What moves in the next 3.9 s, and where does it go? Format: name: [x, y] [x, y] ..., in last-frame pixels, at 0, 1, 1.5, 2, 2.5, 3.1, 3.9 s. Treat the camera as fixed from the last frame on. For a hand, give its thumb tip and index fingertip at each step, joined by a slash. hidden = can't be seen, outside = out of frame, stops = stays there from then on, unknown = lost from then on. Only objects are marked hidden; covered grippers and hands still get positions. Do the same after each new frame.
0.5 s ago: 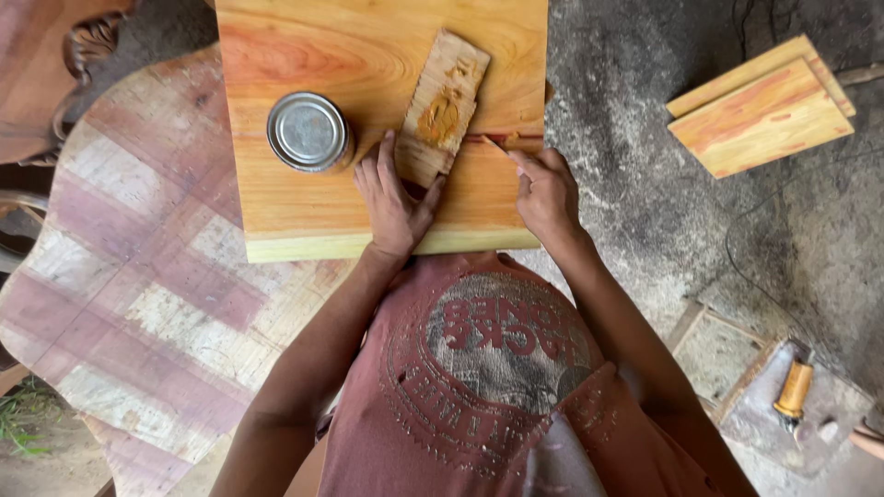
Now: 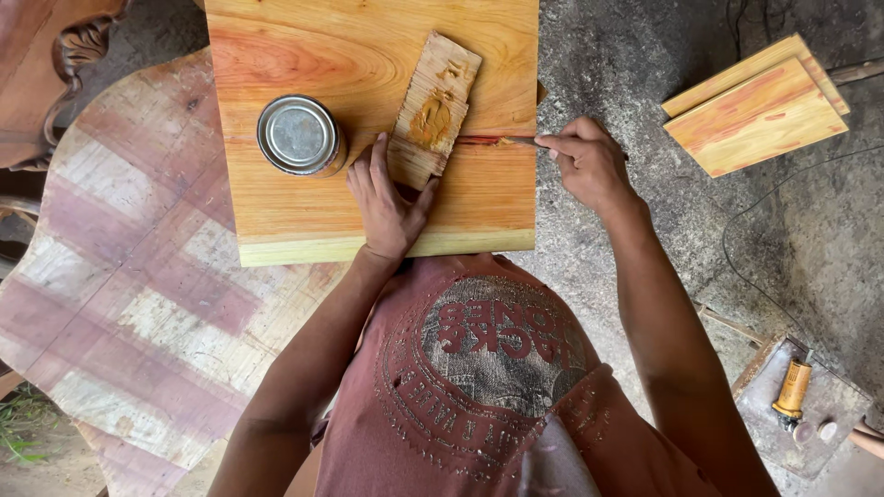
small putty knife: [541, 144] [533, 151] [515, 155] [561, 154] [553, 136] [550, 157] [523, 157]
right hand: [553, 151]/[536, 141] [549, 163]/[528, 147] [533, 175]/[523, 155] [556, 161]/[545, 147] [566, 140]/[545, 132] [565, 165]/[544, 152] [540, 168]/[532, 147]

